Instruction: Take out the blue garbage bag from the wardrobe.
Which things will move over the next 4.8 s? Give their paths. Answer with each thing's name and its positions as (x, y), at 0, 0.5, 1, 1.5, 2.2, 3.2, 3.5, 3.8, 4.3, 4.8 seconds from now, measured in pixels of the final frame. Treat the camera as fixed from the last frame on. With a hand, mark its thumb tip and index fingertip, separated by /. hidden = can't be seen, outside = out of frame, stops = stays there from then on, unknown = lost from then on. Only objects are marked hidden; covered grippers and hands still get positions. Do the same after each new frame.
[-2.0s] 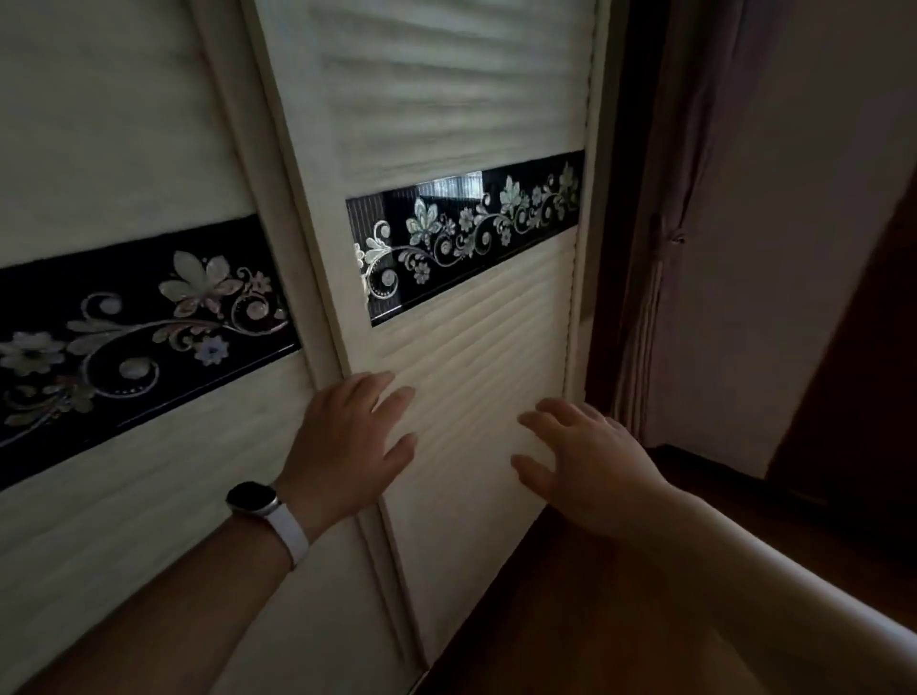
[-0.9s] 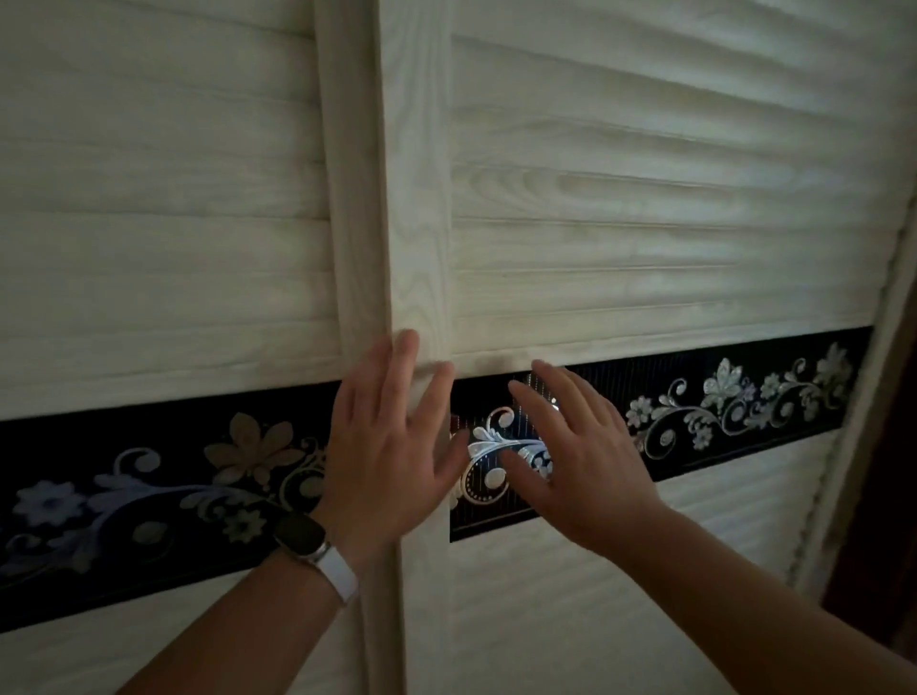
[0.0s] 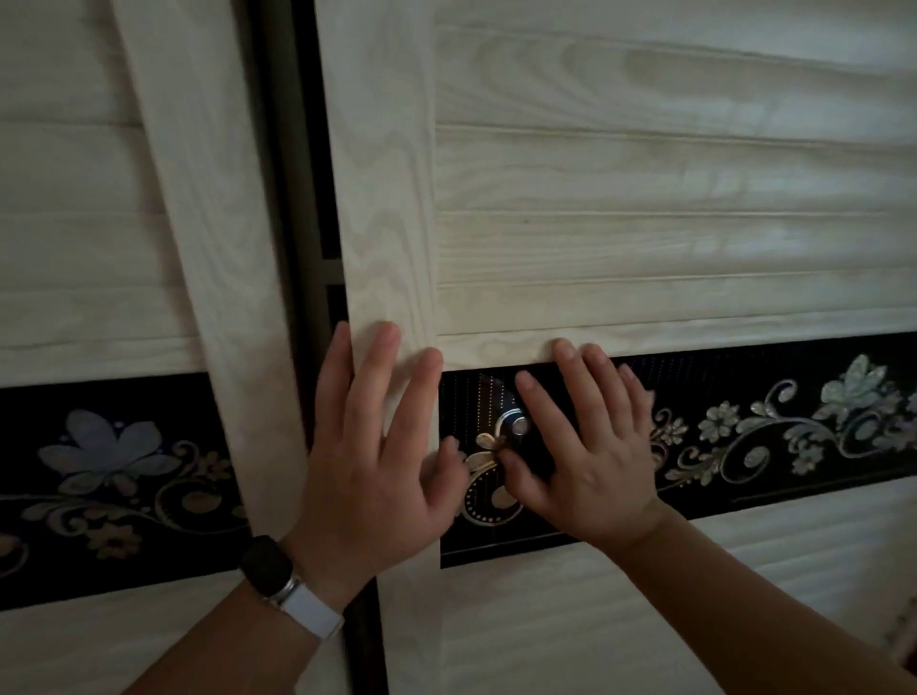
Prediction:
white sliding wardrobe door with floral band: (666, 358) (799, 364) (909, 369) outside outside stops
blue garbage bag: hidden hidden (591, 472) (591, 472) (591, 472) (503, 496) (577, 547) outside hidden hidden
left hand: (449, 423)/(429, 344) (618, 404)/(616, 332) (763, 386)/(773, 318) (812, 389)/(821, 317) (502, 452)/(481, 396) (471, 513)/(474, 504) (553, 547)/(557, 540) (799, 676)/(801, 671) unknown
right hand: (502, 434)/(528, 359) (646, 415)/(681, 347) (774, 397)/(808, 338) (837, 394)/(859, 339) (665, 463)/(663, 415) (608, 547)/(607, 540) (675, 584)/(676, 579) outside unknown

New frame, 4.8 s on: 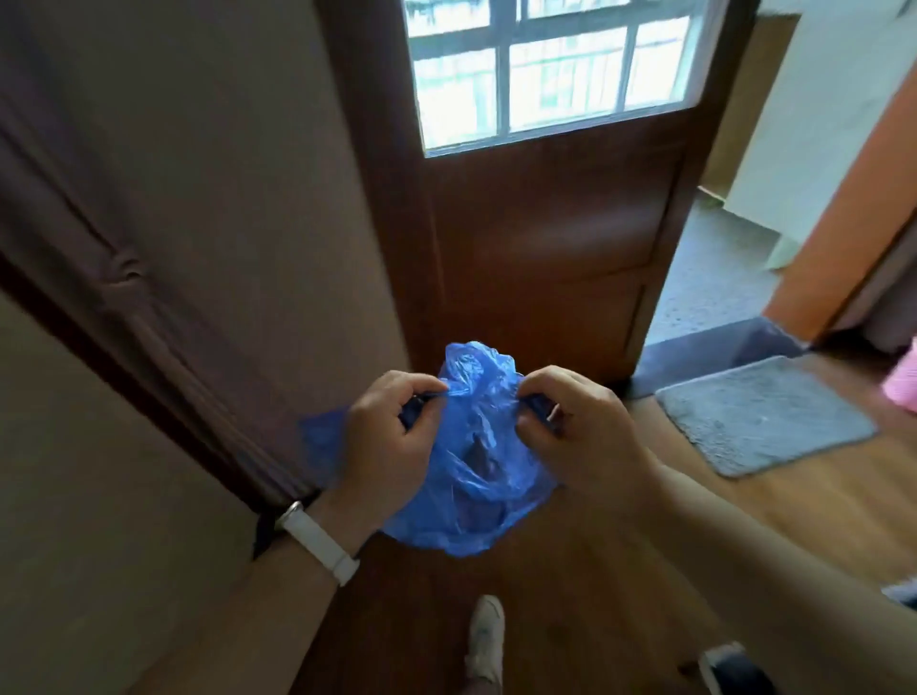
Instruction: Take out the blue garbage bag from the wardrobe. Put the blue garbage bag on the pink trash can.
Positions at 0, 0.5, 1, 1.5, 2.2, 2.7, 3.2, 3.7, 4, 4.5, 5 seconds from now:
blue garbage bag: (461, 459) (643, 327) (782, 299) outside outside outside outside outside outside outside outside
left hand: (441, 396)/(445, 392) (630, 271)/(639, 264) (787, 241)/(798, 237) outside outside outside outside outside outside outside outside
right hand: (521, 411)/(517, 401) (702, 290)/(702, 287) (852, 275)/(852, 272) outside outside outside outside outside outside outside outside

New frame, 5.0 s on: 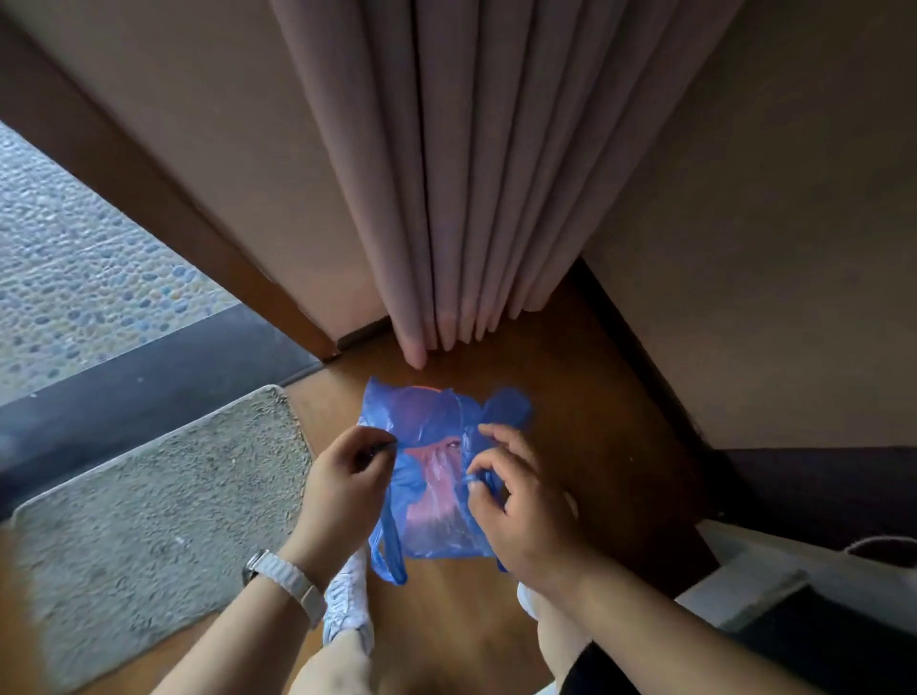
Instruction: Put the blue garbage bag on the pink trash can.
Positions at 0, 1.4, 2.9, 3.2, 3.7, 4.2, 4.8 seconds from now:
blue garbage bag: (434, 473) (442, 474) (415, 482) (417, 499) (417, 494) (422, 471) (404, 470)
left hand: (393, 450)/(401, 441) (381, 459)/(368, 446) (362, 477)/(361, 462) (386, 484)/(372, 466) (406, 495)/(409, 489) (358, 508)/(362, 477) (382, 520)/(385, 500)
right hand: (476, 481)/(473, 474) (470, 432)/(478, 408) (424, 437)/(426, 425) (424, 469)/(423, 443) (438, 490)/(415, 463) (477, 432)/(465, 429) (444, 499)/(434, 484)

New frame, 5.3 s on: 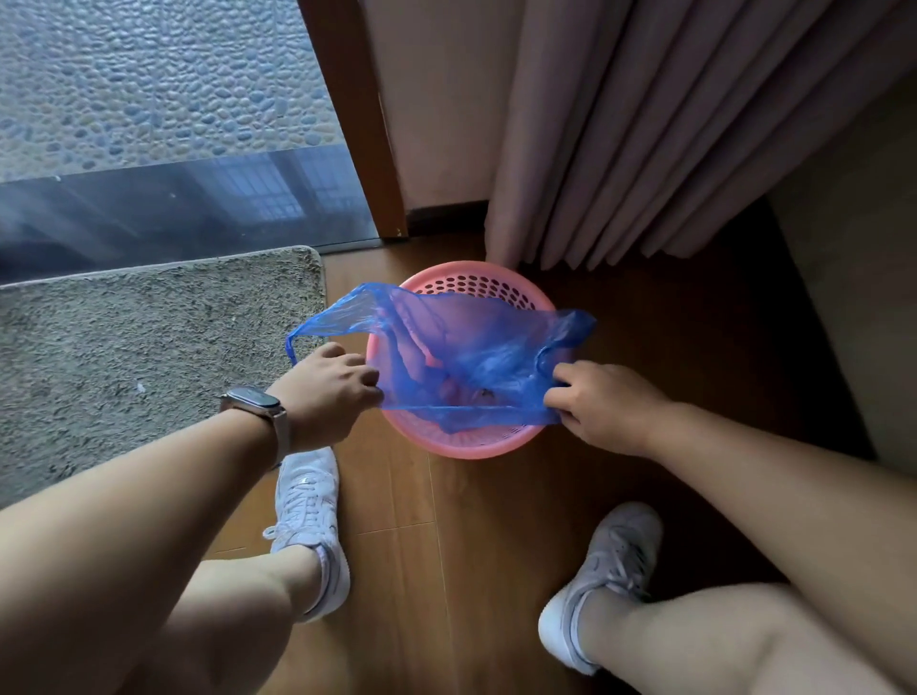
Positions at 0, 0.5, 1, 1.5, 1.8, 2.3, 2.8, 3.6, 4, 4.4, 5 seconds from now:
blue garbage bag: (458, 355) (462, 388) (469, 359) (470, 405) (462, 412) (447, 414) (452, 405) stops
pink mesh trash can: (464, 360) (464, 360) (476, 327) (471, 385) (459, 392) (448, 390) stops
left hand: (338, 415)/(355, 419) (343, 447)/(347, 452) (393, 355)/(378, 370) (388, 355)/(366, 367) (369, 371)/(359, 371) (367, 356)/(349, 360) (363, 358)/(378, 320) (401, 313)/(385, 334) (380, 304)/(376, 315) (398, 304)/(390, 328) (443, 309)/(429, 299)
right hand: (553, 415)/(552, 405) (567, 445)/(548, 441) (554, 352)/(550, 342) (555, 422)/(557, 409) (560, 400)/(563, 389) (532, 370)/(537, 359) (532, 410)/(527, 370) (487, 375)/(485, 289) (489, 314)/(485, 307) (485, 313)/(501, 313) (482, 315)/(496, 314)

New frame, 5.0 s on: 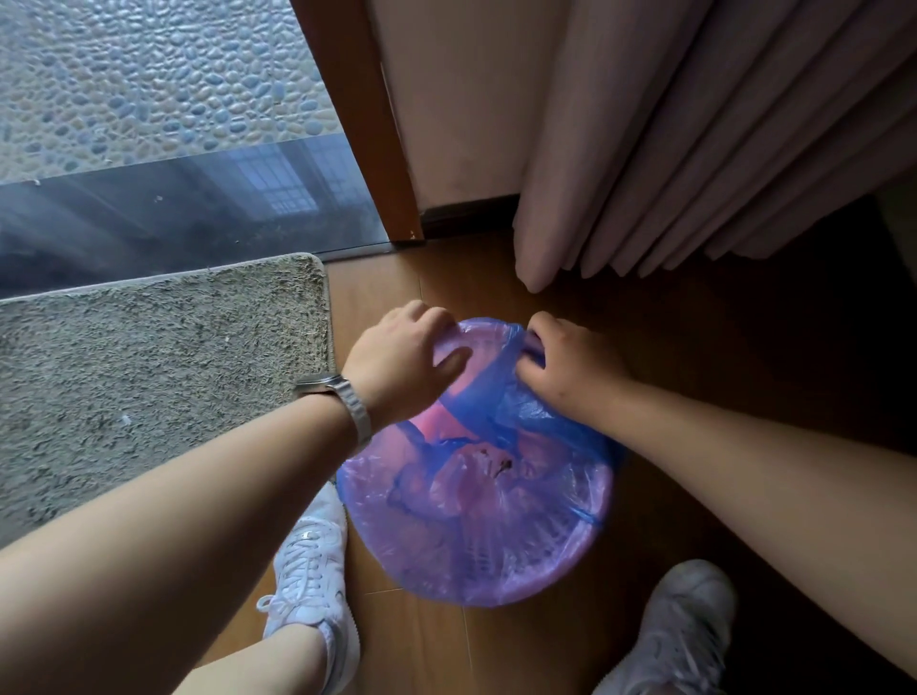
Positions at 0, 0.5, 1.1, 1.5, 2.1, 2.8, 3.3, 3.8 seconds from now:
blue garbage bag: (477, 461) (489, 448) (504, 388) (492, 479) (490, 419) (489, 451) (496, 449) (501, 450)
pink mesh trash can: (477, 461) (489, 448) (504, 388) (493, 472) (492, 408) (483, 440) (489, 437) (498, 436)
left hand: (465, 346)/(447, 330) (456, 330)/(425, 344) (466, 328)/(451, 270) (532, 354)/(509, 334) (444, 315)/(423, 291) (503, 321)/(490, 309) (536, 347)/(547, 311) (509, 313)/(491, 307)
right hand: (515, 352)/(533, 351) (531, 352)/(546, 336) (595, 341)/(599, 308) (527, 356)/(532, 338) (579, 347)/(596, 333) (558, 338)/(570, 310) (542, 347)/(568, 344) (532, 326)/(555, 335)

